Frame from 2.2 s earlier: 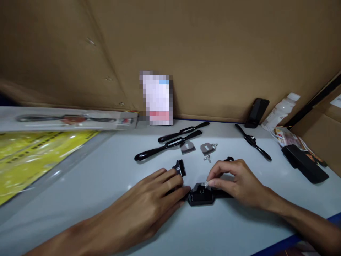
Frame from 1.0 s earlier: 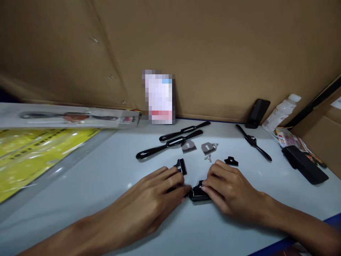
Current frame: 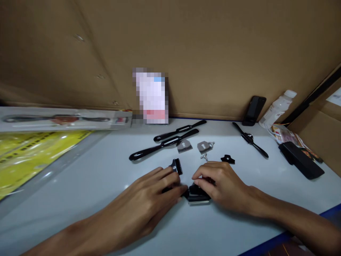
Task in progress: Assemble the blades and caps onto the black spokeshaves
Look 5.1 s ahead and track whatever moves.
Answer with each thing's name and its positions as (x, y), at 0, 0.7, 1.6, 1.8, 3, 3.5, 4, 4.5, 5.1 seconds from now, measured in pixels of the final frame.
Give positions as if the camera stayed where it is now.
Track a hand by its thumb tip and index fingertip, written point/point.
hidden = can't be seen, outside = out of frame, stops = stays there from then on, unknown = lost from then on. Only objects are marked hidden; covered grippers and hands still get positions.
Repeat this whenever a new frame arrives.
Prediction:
silver wing screw: (198, 180) (200, 188) stops
left hand: (175, 191)/(188, 192) (175, 192)/(197, 185) (176, 192)/(195, 189) (174, 193)/(196, 188) (175, 195)/(198, 185) (173, 192)/(198, 187) (173, 191)/(195, 189) (176, 192)/(196, 186) (174, 192)/(193, 188)
right hand: (194, 182)/(193, 189) (197, 184)/(211, 196) (194, 190)/(202, 194) (193, 187)/(195, 196) (200, 193)/(193, 194) (203, 193)/(189, 194) (199, 183)/(213, 193) (197, 193)/(195, 198) (204, 180)/(201, 186)

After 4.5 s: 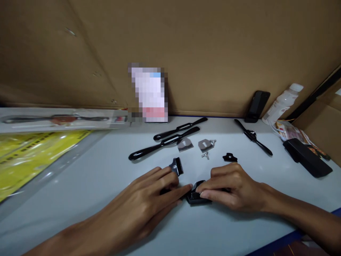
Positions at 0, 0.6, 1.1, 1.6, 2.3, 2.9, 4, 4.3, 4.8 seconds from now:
left hand: (176, 192)/(198, 185) (174, 192)/(194, 188) (172, 194)/(200, 179) (173, 194)/(199, 182) (175, 193)/(196, 185) (174, 193)/(194, 187) (172, 192)/(196, 183) (173, 191)/(194, 185) (175, 191)/(189, 192)
right hand: (198, 194)/(196, 198) (205, 180)/(202, 186) (202, 184)/(196, 185) (201, 178)/(204, 190) (203, 175)/(212, 191) (200, 191)/(205, 197) (203, 186)/(199, 189) (200, 187)/(198, 187) (195, 187)/(200, 190)

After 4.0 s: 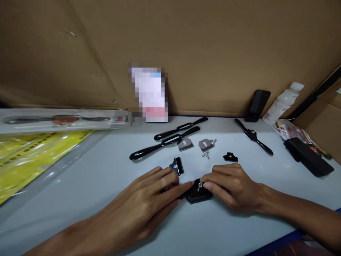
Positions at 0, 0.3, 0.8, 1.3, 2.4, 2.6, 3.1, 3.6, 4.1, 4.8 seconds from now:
black spokeshave: (199, 193) (199, 193) (196, 196) (199, 195) (190, 195) (191, 194) (216, 169) (239, 153) stops
black spokeshave: (169, 141) (169, 141) (169, 141) (169, 141) (169, 141) (169, 141) (169, 141) (170, 143) (189, 166) (193, 194)
silver wing screw: (200, 185) (201, 185) (200, 186) (198, 182) hidden hidden hidden (239, 149) stops
flat black shim: (201, 204) (201, 204) (201, 204) (201, 204) (200, 204) (199, 211) (215, 172) (211, 171) (228, 146) (212, 173)
left hand: (173, 191)/(197, 182) (174, 191)/(194, 185) (176, 191)/(190, 192) (178, 191)/(194, 187) (162, 172)/(180, 169) (161, 171)/(180, 167) (159, 165)/(175, 155) (158, 154)/(156, 154) (166, 171)/(165, 182) (172, 214)/(181, 221)
right hand: (203, 185)/(200, 188) (201, 186)/(199, 186) (195, 186)/(201, 189) (196, 188)/(200, 186) (204, 202)/(202, 206) (202, 209)/(197, 208) (222, 170)/(223, 175) (221, 170)/(219, 174) (232, 145)/(235, 151) (213, 170)/(216, 175)

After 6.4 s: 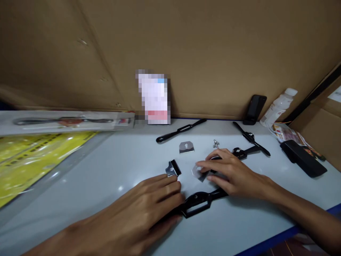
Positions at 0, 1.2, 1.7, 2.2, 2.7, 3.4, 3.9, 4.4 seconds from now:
slotted steel blade: (200, 172) (196, 196) (198, 201) (199, 200) (199, 200) (198, 201) (200, 193) (200, 193)
black spokeshave cap: hidden hidden hidden (223, 171) (223, 171) (223, 171) (210, 178) (202, 190)
left hand: (176, 204)/(186, 207) (171, 206)/(184, 207) (180, 205)/(188, 200) (176, 206)/(201, 201) (178, 207)/(199, 201) (176, 205)/(201, 195) (175, 206)/(186, 204) (174, 206)/(184, 207)
right hand: (207, 175)/(193, 165) (199, 193)/(194, 194) (204, 180)/(195, 186) (228, 151)/(222, 154) (221, 160)/(215, 157) (224, 157)/(216, 157) (210, 179)/(211, 178) (205, 184)/(205, 189)

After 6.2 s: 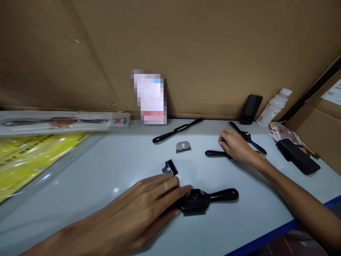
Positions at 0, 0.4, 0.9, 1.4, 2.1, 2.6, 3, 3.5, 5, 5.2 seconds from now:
silver wing screw: (222, 144) (226, 145) (225, 144) (225, 144) (225, 143) (211, 161) (194, 195) (196, 190) (190, 195) (189, 195)
left hand: (171, 199)/(194, 190) (177, 204)/(195, 186) (185, 205)/(186, 199) (183, 204)/(186, 194) (181, 202)/(188, 192) (180, 201)/(191, 191) (181, 201)/(184, 198) (178, 196)/(180, 206) (182, 203)/(192, 186) (184, 208)/(193, 184)
right hand: (221, 142)/(220, 144) (219, 147)/(218, 148) (200, 212)/(194, 195) (200, 212)/(193, 194) (224, 144)/(227, 145) (213, 161)/(214, 164) (199, 190)/(199, 198) (208, 184)/(202, 196) (190, 195)/(191, 204) (193, 192)/(191, 201)

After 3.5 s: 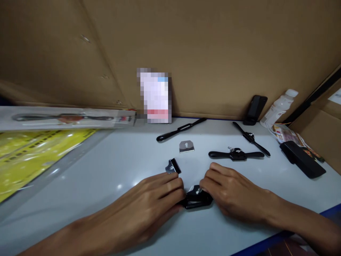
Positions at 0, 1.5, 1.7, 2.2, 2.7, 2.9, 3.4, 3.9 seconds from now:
silver wing screw: (199, 190) (193, 195) (193, 194) (191, 192) (192, 193) (193, 193) (194, 193) (196, 193)
left hand: (181, 196)/(183, 205) (185, 203)/(195, 185) (186, 207)/(196, 184) (187, 203)/(192, 195) (181, 205)/(198, 188) (184, 204)/(196, 192) (184, 203)/(197, 192) (183, 204)/(200, 190)
right hand: (211, 185)/(204, 196) (193, 195)/(194, 203) (196, 191)/(194, 201) (201, 190)/(193, 198) (199, 191)/(194, 201) (195, 190)/(190, 198) (195, 189)/(202, 194) (199, 186)/(203, 199)

